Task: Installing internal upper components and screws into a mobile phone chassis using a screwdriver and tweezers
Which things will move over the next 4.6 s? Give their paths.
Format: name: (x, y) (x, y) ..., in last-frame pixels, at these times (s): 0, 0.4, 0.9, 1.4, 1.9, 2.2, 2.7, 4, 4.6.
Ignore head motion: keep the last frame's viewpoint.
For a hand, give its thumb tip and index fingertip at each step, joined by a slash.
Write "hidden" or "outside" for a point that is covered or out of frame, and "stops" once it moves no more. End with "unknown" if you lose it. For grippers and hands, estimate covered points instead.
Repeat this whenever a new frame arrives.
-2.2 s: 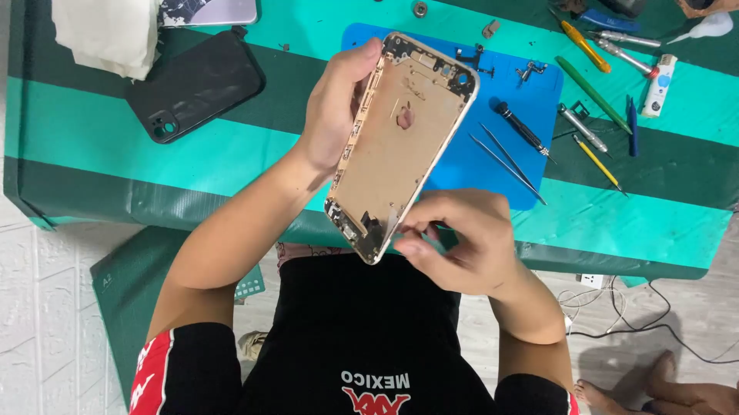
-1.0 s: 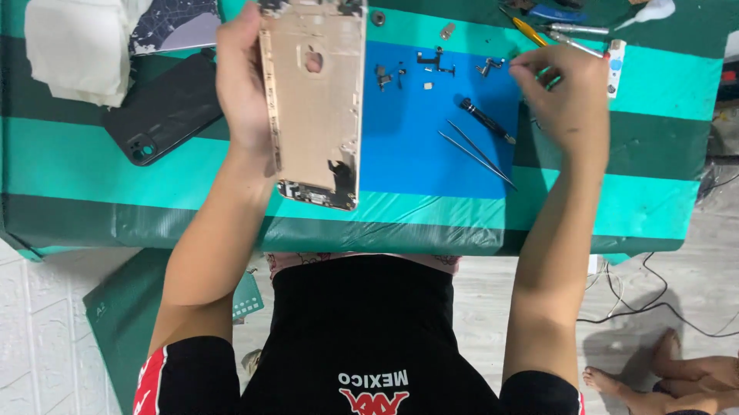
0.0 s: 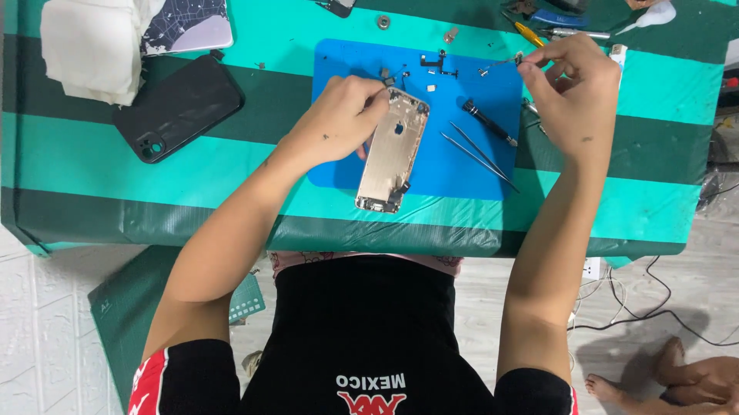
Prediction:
gold phone chassis: (393, 151) (385, 175) stops
small flex cable with metal brackets: (517, 59) (470, 84) (435, 101) (440, 110) (438, 106) (428, 89) (430, 102) (435, 151) (429, 159)
left hand: (387, 94)/(363, 125) (389, 96)/(361, 118) (418, 112)/(420, 106) (420, 122)/(420, 110) (415, 111)/(419, 104) (410, 98)/(419, 104) (421, 109)/(432, 111) (421, 144)/(430, 148) (424, 149)/(433, 151)
right hand: (523, 60)/(529, 59) (480, 89)/(484, 82) (443, 97)/(449, 95) (447, 99)/(450, 92) (460, 95)/(461, 86) (445, 106)/(452, 84) (436, 102)/(438, 95) (438, 143)/(444, 154) (439, 148)/(437, 160)

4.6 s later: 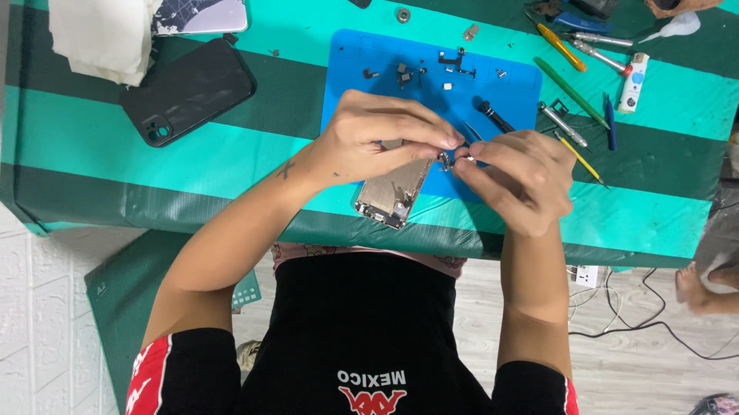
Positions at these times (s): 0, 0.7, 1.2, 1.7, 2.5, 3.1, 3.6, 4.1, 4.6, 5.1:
gold phone chassis: (397, 175) (397, 175) (397, 175) (397, 175) (397, 175) (397, 175) (397, 175) (397, 175) (405, 174) (420, 153)
small flex cable with metal brackets: (448, 158) (449, 150) (456, 138) (455, 141) (492, 91) (530, 73) hidden hidden hidden (518, 79)
black branched flex cable: (455, 61) (455, 61) (455, 61) (455, 61) (455, 61) (455, 61) (455, 61) (456, 61) (497, 39) (492, 80)
left hand: (445, 147)/(456, 150) (447, 147)/(456, 144) (440, 138)/(444, 130) (437, 137)/(441, 129) (440, 112)/(447, 86) (399, 116)/(392, 112) (397, 131)/(399, 107) (398, 118)/(395, 104) (408, 126)/(406, 119) (416, 105)/(446, 101)
right hand: (459, 147)/(456, 160) (446, 144)/(448, 144) (461, 146)/(475, 131) (455, 155)/(473, 135) (504, 97)/(501, 89) (532, 76)/(533, 75) (495, 67)/(511, 47) (471, 76)/(471, 71) (499, 59)/(498, 63) (488, 81)/(489, 81)

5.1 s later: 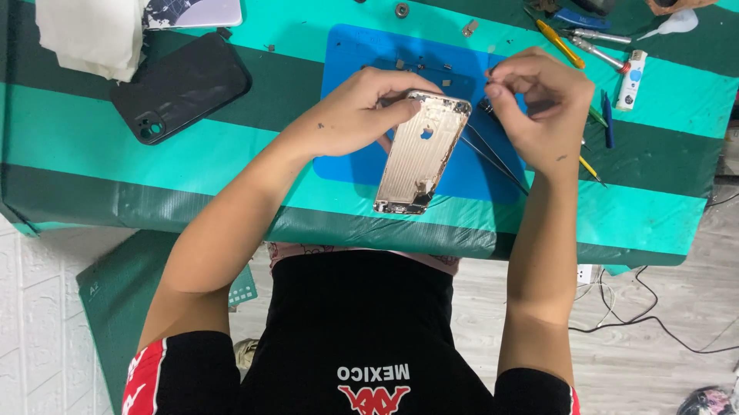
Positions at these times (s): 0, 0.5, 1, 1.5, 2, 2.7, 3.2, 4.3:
gold phone chassis: (421, 152) (414, 168) (422, 171) (420, 166) (408, 160) (403, 161) (386, 183) (390, 159)
black branched flex cable: (497, 78) (512, 90) (540, 87) (484, 107) (450, 111) (441, 118) (430, 133) (444, 107)
left hand: (417, 103)/(447, 99) (411, 122)/(451, 108) (428, 129)/(458, 105) (414, 109)/(452, 104) (413, 89)/(448, 108) (436, 119)/(453, 108) (430, 133)/(437, 142) (435, 110)/(435, 114)
right hand: (490, 79)/(490, 78) (497, 122)/(491, 115) (536, 120)/(523, 53) (478, 118)/(485, 88) (453, 125)/(455, 118) (453, 147)/(450, 138) (446, 153)/(464, 146) (460, 134)/(463, 112)

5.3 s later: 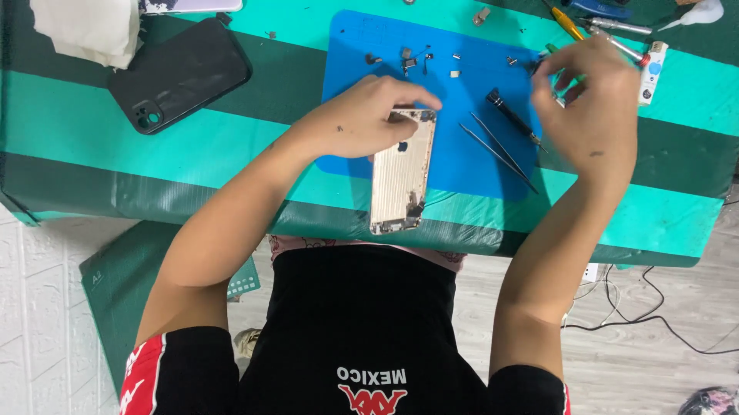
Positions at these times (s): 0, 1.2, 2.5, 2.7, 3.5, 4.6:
gold phone chassis: (403, 169) (392, 168) (392, 168) (392, 173) (447, 205) (453, 240)
tiny metal button piece: (456, 56) hidden (489, 48) (485, 68) (465, 160) (463, 192)
left hand: (414, 121)/(444, 107) (380, 203)/(374, 206) (396, 122)/(377, 102) (371, 122)/(382, 107) (402, 138)/(435, 108) (460, 295)/(469, 180)
right hand: (542, 73)/(538, 72) (460, 54)/(464, 49) (489, 44)/(490, 49) (539, 79)/(535, 83) (469, 156)/(466, 160) (461, 181)/(465, 196)

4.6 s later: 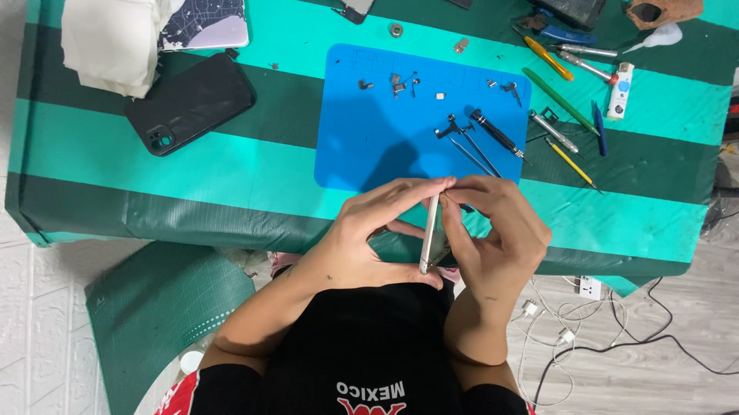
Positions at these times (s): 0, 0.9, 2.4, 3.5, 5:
gold phone chassis: (432, 231) (423, 226) (426, 199) (412, 203) (383, 182)
tiny metal button piece: (443, 191) (435, 191) (441, 166) (430, 163) hidden
left hand: (446, 288)/(447, 180) (426, 288)/(433, 181) (424, 251)/(433, 148) (388, 180)/(408, 141) (354, 137)/(398, 126)
right hand: (443, 185)/(447, 198) (436, 186)/(443, 192) (444, 165)/(455, 170) (440, 164)/(432, 163) (459, 137)/(465, 129)

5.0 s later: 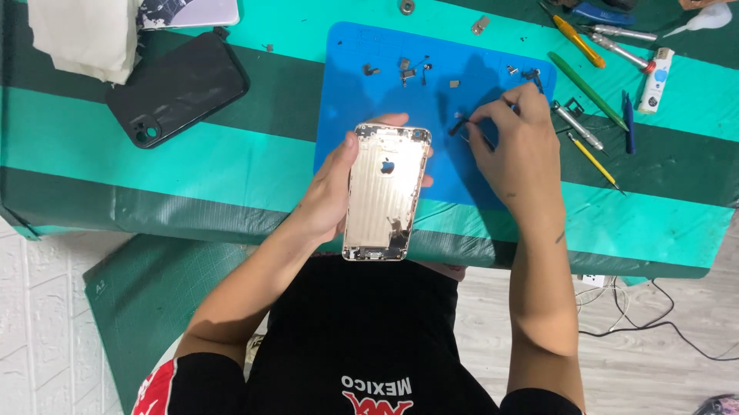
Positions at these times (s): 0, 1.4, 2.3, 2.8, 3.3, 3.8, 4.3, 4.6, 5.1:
gold phone chassis: (386, 193) (392, 220) (380, 193) (379, 195) (384, 196) (383, 200) stops
black branched flex cable: (461, 123) (448, 133) (445, 137) (447, 146) (416, 175) (406, 189) (386, 177) (381, 170) (377, 168)
left hand: (355, 135)/(404, 120) (415, 166)/(446, 149) (344, 136)/(387, 119) (345, 139)/(383, 121) (344, 142)/(381, 131) (344, 146)/(384, 133) (367, 158)/(388, 143) (375, 162)/(388, 144) (389, 172)/(390, 145)
right hand: (471, 129)/(478, 120) (418, 181)/(414, 173) (453, 142)/(459, 124) (455, 143)/(456, 143) (420, 174)/(428, 178) (416, 174)/(423, 170) (407, 180)/(413, 172) (404, 177)/(403, 173) (398, 177)/(392, 182)

